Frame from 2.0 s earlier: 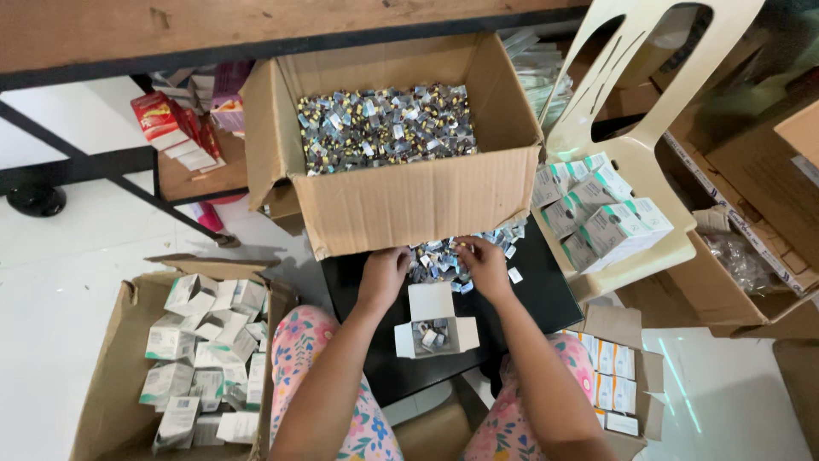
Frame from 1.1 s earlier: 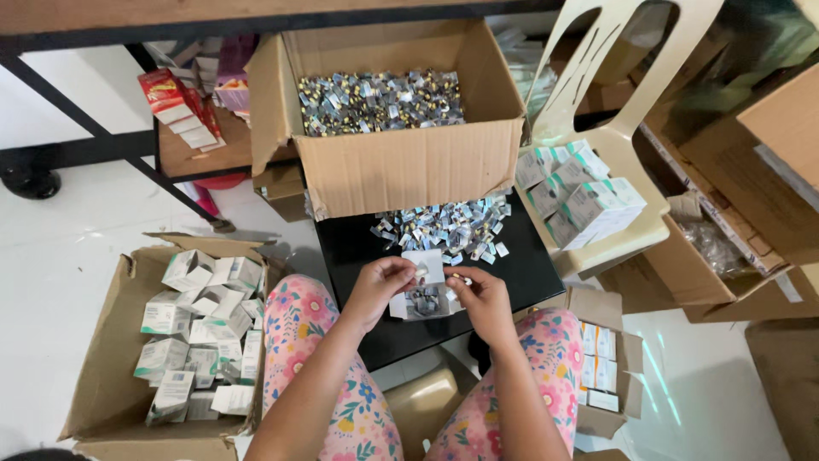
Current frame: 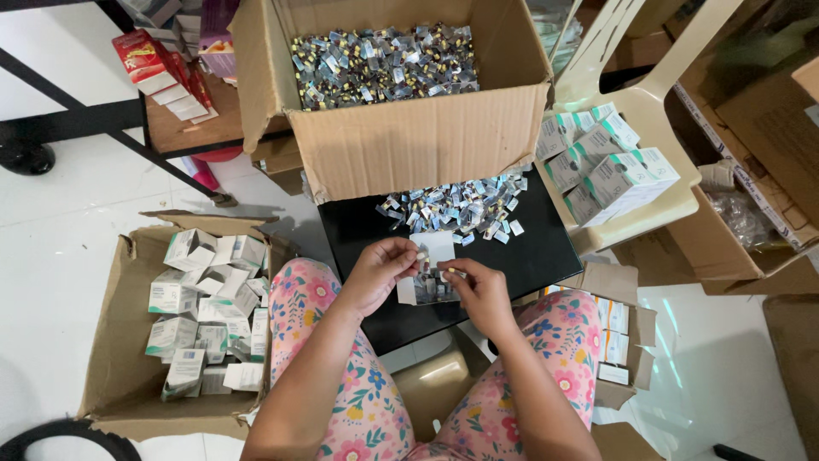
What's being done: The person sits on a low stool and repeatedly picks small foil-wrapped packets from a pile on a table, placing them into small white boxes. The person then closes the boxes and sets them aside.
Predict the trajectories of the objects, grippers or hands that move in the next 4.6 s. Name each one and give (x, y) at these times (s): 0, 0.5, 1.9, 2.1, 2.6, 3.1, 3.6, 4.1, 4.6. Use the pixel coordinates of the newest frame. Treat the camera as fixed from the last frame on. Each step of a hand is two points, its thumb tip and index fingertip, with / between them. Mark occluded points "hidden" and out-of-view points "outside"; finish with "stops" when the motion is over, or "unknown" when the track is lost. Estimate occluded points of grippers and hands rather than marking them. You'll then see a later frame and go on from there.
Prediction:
small foil-wrapped packet: (453, 270) (452, 274) (444, 284) hidden hidden hidden hidden hidden hidden
small foil-wrapped packet: hidden hidden hidden hidden hidden hidden hidden (450, 212) (468, 224)
left hand: (410, 255)/(416, 252) (411, 256)/(417, 252) (402, 246)/(403, 245) (403, 248)/(404, 246) (469, 226)/(466, 222) (505, 172)/(502, 164) (393, 218)/(390, 190) (408, 219)/(414, 202) (411, 226)/(411, 212)
right hand: (445, 277)/(440, 268) (448, 275)/(441, 272) (452, 289)/(443, 279) (450, 296)/(439, 282) (495, 253)/(497, 240) (524, 239)/(523, 229) (464, 235)/(468, 213) (452, 216)/(449, 206) (460, 234)/(458, 224)

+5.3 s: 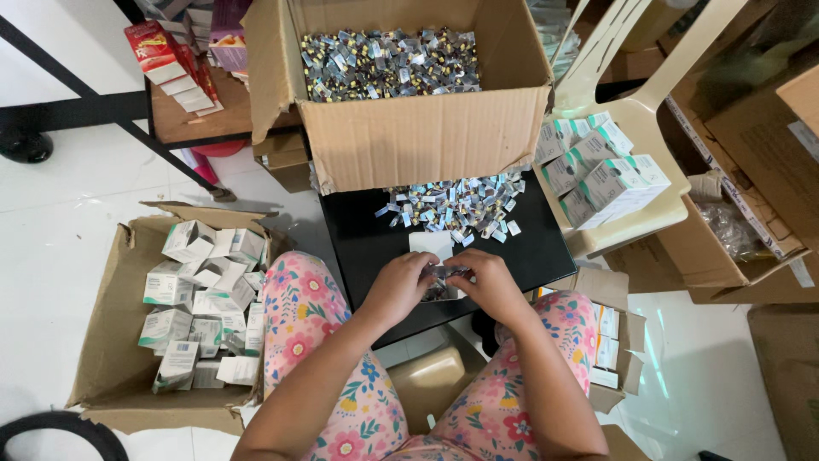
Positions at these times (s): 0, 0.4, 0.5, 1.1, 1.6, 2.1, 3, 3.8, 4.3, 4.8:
bunch of foil-wrapped packets: hidden hidden hidden hidden hidden (444, 203) (462, 261) (458, 267) (453, 274) (452, 278)
left hand: (433, 279)/(435, 265) (428, 281)/(430, 272) (427, 280)/(428, 271) (425, 287)/(432, 270) (393, 223)/(392, 213) (416, 212)/(419, 196) (420, 253)/(418, 247) stops
right hand: (449, 280)/(448, 264) (443, 274)/(446, 261) (442, 276)/(444, 261) (449, 272)/(446, 261) (442, 278)/(438, 262) (440, 216)/(440, 198) (451, 270)/(449, 260) (437, 273)/(444, 265) (438, 279)/(433, 267) (438, 286)/(433, 267)

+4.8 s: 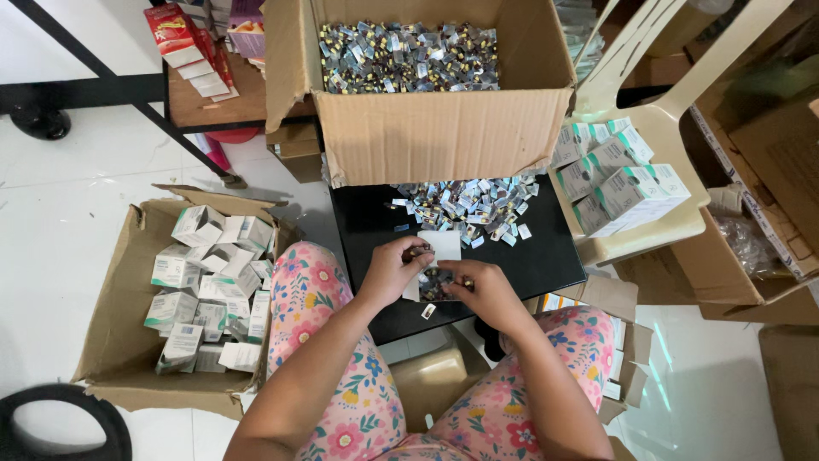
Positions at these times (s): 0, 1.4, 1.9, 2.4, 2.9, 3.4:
bunch of foil-wrapped packets: (415, 252) (426, 262) (426, 259) (439, 273) hidden hidden
left hand: (430, 257)/(426, 247) (436, 263)/(442, 258) (436, 261)/(440, 254) (435, 277)/(446, 263) (440, 274)/(441, 249) (443, 263)/(441, 258)
right hand: (447, 288)/(443, 269) (449, 280)/(446, 268) (444, 284)/(450, 277) (453, 278)/(456, 274) (461, 273)/(454, 265) (454, 276)/(448, 264)

